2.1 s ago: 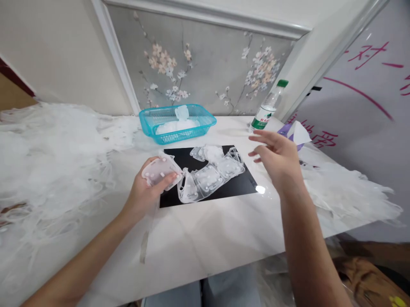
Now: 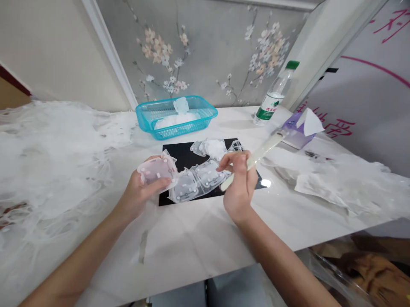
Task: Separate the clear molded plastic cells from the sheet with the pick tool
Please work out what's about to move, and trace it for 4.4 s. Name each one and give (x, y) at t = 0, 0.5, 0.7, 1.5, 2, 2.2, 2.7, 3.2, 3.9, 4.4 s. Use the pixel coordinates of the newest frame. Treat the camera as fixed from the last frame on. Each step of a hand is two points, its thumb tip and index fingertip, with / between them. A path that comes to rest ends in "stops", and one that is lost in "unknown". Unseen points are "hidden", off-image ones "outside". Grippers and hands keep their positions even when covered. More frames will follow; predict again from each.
white pick tool: (254, 159) (196, 176) (193, 174) (227, 156) (219, 152) (262, 157) (270, 186) (244, 186) (183, 214) (231, 171)
clear molded plastic sheet: (193, 179) (190, 175) (191, 181) (202, 177) (202, 178) (203, 174) (204, 173) (205, 172) (213, 170) (200, 180)
left hand: (173, 177)/(169, 165) (177, 184)/(173, 165) (178, 188)/(175, 166) (181, 198)/(186, 175) (180, 195)/(185, 185) (186, 194)/(188, 173) (186, 195)/(191, 171) (189, 197)/(193, 174) (188, 200)/(183, 180) (175, 195)/(170, 167)
right hand: (241, 157)/(225, 167) (185, 184)/(182, 187) (201, 174)/(194, 172) (211, 158)/(208, 159) (209, 162)/(202, 161) (244, 150)/(226, 149) (250, 172)/(215, 188) (217, 178)/(203, 193) (177, 188)/(185, 192) (218, 154)/(202, 159)

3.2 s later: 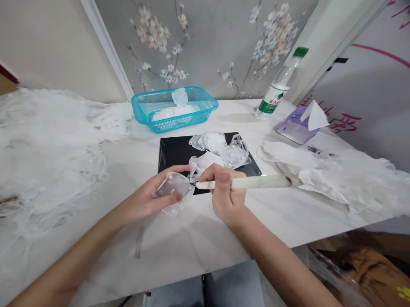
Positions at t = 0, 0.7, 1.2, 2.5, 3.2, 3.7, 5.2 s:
white pick tool: (243, 182) (179, 210) (230, 166) (226, 176) (229, 179) (232, 170) (239, 192)
clear molded plastic sheet: (202, 167) (210, 165) (196, 176) (190, 172) (187, 169) (199, 166) (192, 177)
left hand: (186, 193)/(190, 169) (184, 196)/(179, 175) (170, 190)/(165, 162) (167, 184)/(163, 158) (175, 188)/(172, 172) (187, 179)/(181, 166) (149, 211)/(142, 206)
right hand: (215, 174)/(200, 189) (173, 183)/(182, 187) (217, 148)/(199, 153) (190, 176)/(202, 169) (188, 178)/(205, 171) (203, 159)/(212, 158) (252, 183)/(251, 181)

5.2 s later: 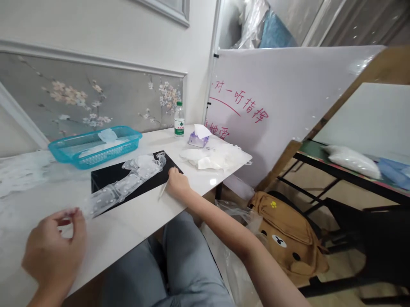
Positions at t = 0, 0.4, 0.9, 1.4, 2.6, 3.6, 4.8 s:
white pick tool: (163, 189) (165, 184) (165, 184) (166, 182) (117, 197) (130, 181) (125, 188)
left hand: (84, 215)/(77, 219) (81, 222)/(75, 223) (20, 256)/outside outside (78, 193)/(79, 195) (94, 203)/(97, 195) (95, 206)/(100, 205)
right hand: (170, 180)/(167, 179) (184, 182)/(179, 170) (216, 203)/(211, 200) (161, 195)/(162, 193) (106, 201)/(109, 198) (123, 175)/(123, 174) (106, 199)/(101, 198)

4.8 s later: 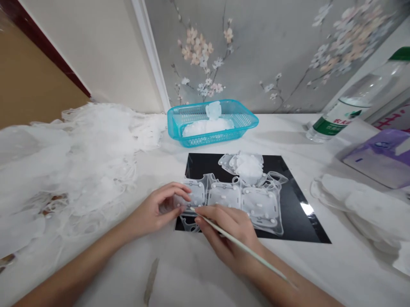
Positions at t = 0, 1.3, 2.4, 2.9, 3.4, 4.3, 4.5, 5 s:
white pick tool: (243, 247) (216, 251) (233, 229) (218, 240) (345, 169) (223, 219) (226, 214) (270, 226)
clear molded plastic sheet: (225, 202) (224, 201) (223, 200) (235, 201) (234, 205) (216, 203) (216, 202) (216, 198)
clear plastic cell: (191, 194) (187, 193) (189, 188) (187, 203) (307, 151) hidden hidden hidden
clear plastic cell: (224, 196) (224, 196) hidden hidden (225, 207) (200, 207) (201, 207) (212, 201)
left hand: (184, 205)/(189, 203) (178, 204)/(184, 189) (175, 206)/(180, 201) (183, 219)/(177, 222) (185, 215)/(175, 224) (163, 196)/(167, 198) (169, 190)/(163, 184) (198, 219)/(198, 216)
right hand: (201, 221)/(195, 215) (196, 225)/(191, 224) (221, 197)/(211, 186) (198, 217)/(194, 209) (331, 150)/(319, 154) (212, 208)/(210, 211) (229, 207)/(216, 210) (224, 195)/(247, 201)

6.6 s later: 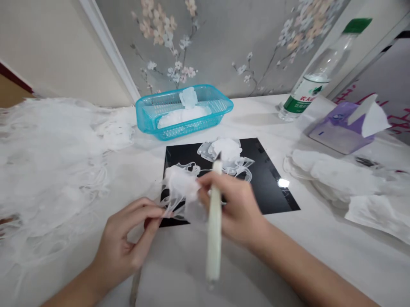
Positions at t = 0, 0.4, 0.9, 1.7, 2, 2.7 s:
white pick tool: (215, 220) (357, 143) (239, 181) (225, 221) (217, 228) (201, 251)
clear molded plastic sheet: (186, 188) (171, 205) (184, 224) (189, 227) (184, 227) (180, 207)
clear plastic cell: (183, 183) (350, 115) hidden hidden hidden hidden
clear plastic cell: hidden hidden hidden (181, 203) (181, 208) (171, 211)
left hand: (158, 221)/(167, 221) (149, 207)/(137, 221) (152, 204)/(159, 201) (164, 204)/(172, 210) (170, 215)/(171, 224) (169, 222)/(170, 230)
right hand: (200, 191)/(198, 195) (349, 116)/(346, 131) (223, 166)/(224, 163) (186, 196)/(190, 201) (186, 206)/(191, 206) (169, 234)/(170, 218)

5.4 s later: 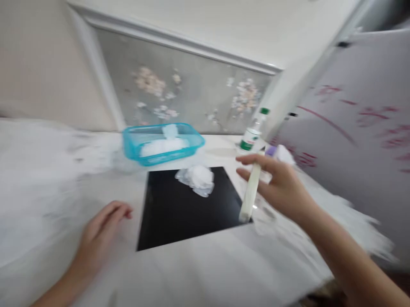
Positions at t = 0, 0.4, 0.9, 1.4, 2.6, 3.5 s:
white pick tool: (251, 189) (183, 219) (191, 191) (191, 203) (194, 200) (222, 176)
stack of small plastic pieces: (197, 179) (198, 184) (206, 171) (210, 172) (209, 174) (208, 171)
left hand: (123, 216)/(127, 214) (26, 234)/(10, 220) (23, 235)/(16, 220) (21, 239)/(15, 235) unknown
right hand: (238, 170)/(236, 162) (177, 210)/(173, 204) (185, 185)/(186, 168) (181, 197)/(178, 187) (185, 193)/(183, 189) (224, 167)/(221, 167)

